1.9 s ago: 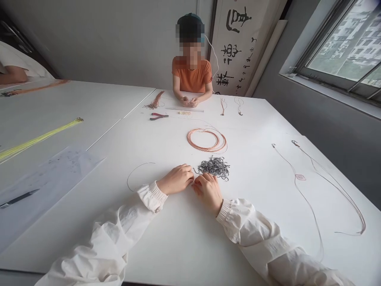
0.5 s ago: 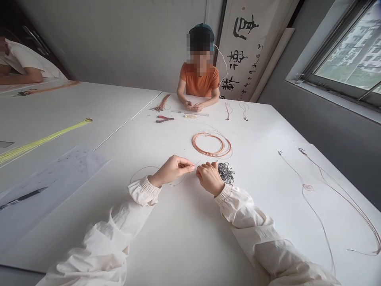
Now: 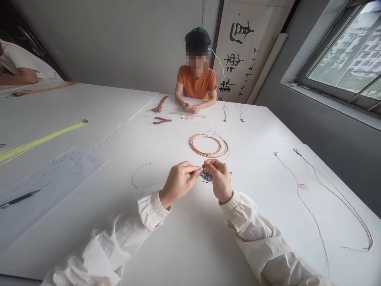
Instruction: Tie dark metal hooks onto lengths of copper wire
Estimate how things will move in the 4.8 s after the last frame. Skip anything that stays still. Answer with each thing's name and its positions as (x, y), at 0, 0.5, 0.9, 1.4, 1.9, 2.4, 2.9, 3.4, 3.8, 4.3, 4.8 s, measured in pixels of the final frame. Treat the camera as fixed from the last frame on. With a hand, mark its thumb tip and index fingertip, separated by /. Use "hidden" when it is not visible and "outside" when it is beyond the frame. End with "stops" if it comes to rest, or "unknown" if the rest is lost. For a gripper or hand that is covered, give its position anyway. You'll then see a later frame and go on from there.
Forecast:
length of thin copper wire: (151, 185) (154, 182) (156, 181) (155, 182) (155, 179) (155, 179) (155, 179) (156, 178) (155, 178) (177, 171) (184, 176)
dark metal hook: (202, 167) (199, 167) (204, 172) (205, 173) (205, 172) (204, 172) (205, 173) (206, 175) (206, 173) (216, 161) (223, 152)
left hand: (201, 171)/(202, 174) (200, 172)/(200, 179) (204, 174)/(203, 182) (205, 175)/(204, 182) (203, 176)/(206, 180) (204, 173)/(203, 182) (204, 176)/(204, 184) (205, 179)/(205, 186) (202, 173)/(201, 182) (218, 200)/(224, 209) (187, 175)/(188, 191)
right hand: (207, 161)/(205, 165) (203, 165)/(202, 166) (208, 170)/(207, 171) (217, 164)/(215, 168) (211, 168)/(208, 171) (209, 172)/(206, 168) (209, 172)/(207, 179) (208, 175)/(207, 180) (209, 173)/(210, 177) (196, 173)/(188, 178) (228, 152)/(229, 143)

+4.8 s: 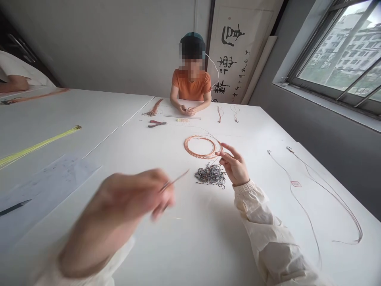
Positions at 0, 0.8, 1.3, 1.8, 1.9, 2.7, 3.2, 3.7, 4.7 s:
length of thin copper wire: (176, 180) (180, 188) (207, 193) (204, 199) (202, 198) (197, 192) (195, 197) (197, 192) (197, 195)
dark metal hook: (217, 153) (199, 178) (203, 183) (203, 191) (202, 192) (200, 187) (198, 191) (197, 193) (197, 194)
left hand: (173, 180)/(175, 195) (195, 173)/(201, 177) (203, 187)/(203, 198) (202, 193)/(198, 206) (200, 193)/(197, 206) (198, 189)/(195, 202) (191, 188)/(200, 197) (195, 196)/(199, 202) (194, 199)/(201, 203)
right hand: (221, 154)/(222, 145) (201, 180)/(200, 177) (208, 182)/(205, 185) (209, 191)/(206, 197) (208, 193)/(205, 198) (208, 188)/(204, 193) (209, 190)/(202, 192) (205, 195)/(199, 197) (205, 195)/(199, 199)

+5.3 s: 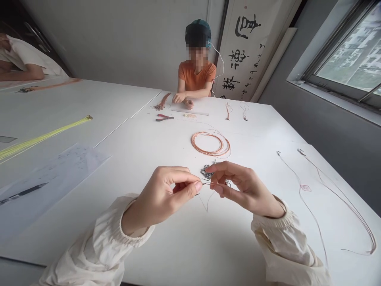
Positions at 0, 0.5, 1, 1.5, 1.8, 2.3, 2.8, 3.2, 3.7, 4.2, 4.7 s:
length of thin copper wire: (208, 202) (204, 186) (215, 196) (198, 191) (204, 180) (204, 205) (189, 199) (200, 197) (205, 204) (193, 192) (218, 197)
dark metal hook: (204, 184) (203, 180) (210, 188) (201, 177) (203, 179) (210, 191) (199, 183) (202, 188) (207, 193) (200, 181) (209, 188)
left hand: (202, 185)/(202, 198) (198, 176)/(198, 186) (207, 190)/(205, 203) (199, 178)/(202, 185) (201, 180)/(202, 190) (206, 194)/(208, 202) (199, 178)/(201, 187) (202, 182)/(204, 191) (205, 187)/(212, 194) (199, 175)/(200, 185) (207, 189)/(205, 203)
right hand: (216, 189)/(208, 177) (211, 185)/(209, 187) (214, 184)/(213, 187) (204, 180)/(204, 182) (213, 183)/(207, 185) (212, 187)/(213, 187) (206, 179)/(205, 178) (208, 183)/(208, 184) (215, 185)/(213, 186) (207, 178)/(208, 178) (213, 183)/(213, 187)

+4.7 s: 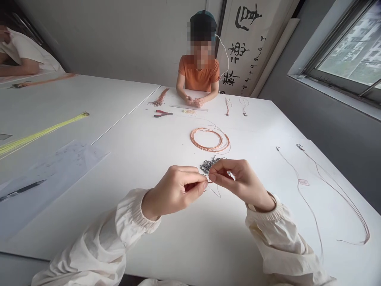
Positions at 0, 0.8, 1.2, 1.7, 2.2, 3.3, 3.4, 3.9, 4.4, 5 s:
length of thin copper wire: (217, 191) (215, 191) (205, 176) (207, 193) (207, 178) (201, 189) (198, 185) (199, 191) (197, 182) (206, 176)
dark metal hook: (208, 182) (208, 189) (202, 177) (207, 184) (206, 183) (205, 182) (201, 177) (202, 176) (200, 172) (205, 185)
left hand: (206, 183)/(204, 197) (208, 184)/(207, 195) (202, 174)/(203, 183) (205, 180)/(207, 188) (205, 179)/(207, 188) (205, 178)/(208, 184) (202, 173)/(204, 179) (201, 167)/(205, 178) (200, 168)/(200, 177) (205, 180)/(201, 193)
right hand: (212, 177)/(212, 181) (211, 177)/(211, 180) (211, 180)/(207, 184) (209, 179)/(211, 182) (213, 178)/(210, 183) (210, 176)/(212, 178) (208, 174)/(210, 178) (209, 166)/(208, 170) (207, 167)/(207, 169) (210, 175)/(209, 179)

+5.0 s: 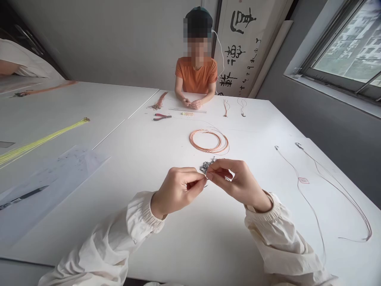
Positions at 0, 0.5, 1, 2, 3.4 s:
length of thin copper wire: (206, 176) (210, 191) (208, 176) (204, 192) (207, 198)
dark metal hook: (205, 185) (203, 178) (207, 183) (203, 179) (201, 184)
left hand: (206, 180)/(202, 193) (202, 176)/(203, 184) (206, 180)/(205, 191) (201, 171)/(204, 183) (204, 176)/(204, 186)

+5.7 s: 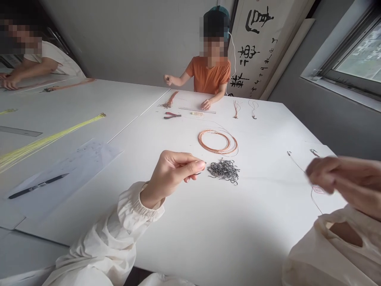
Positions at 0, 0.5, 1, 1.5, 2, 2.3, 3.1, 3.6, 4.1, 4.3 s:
length of thin copper wire: (256, 176) (220, 214) (225, 218) (225, 219) (223, 217) (223, 217) (221, 221) (223, 218) stops
dark metal hook: (203, 168) (207, 182) (212, 178) (214, 174) (212, 173) (214, 174) (217, 173) stops
left hand: (204, 164)/(203, 174) (212, 173)/(213, 183) (215, 174)/(219, 178) (212, 173)/(215, 178) (210, 170)/(210, 178) (209, 173)/(213, 177) (209, 177)/(221, 172) (210, 173)/(219, 169) (210, 172)/(215, 176) (209, 171)/(216, 173)

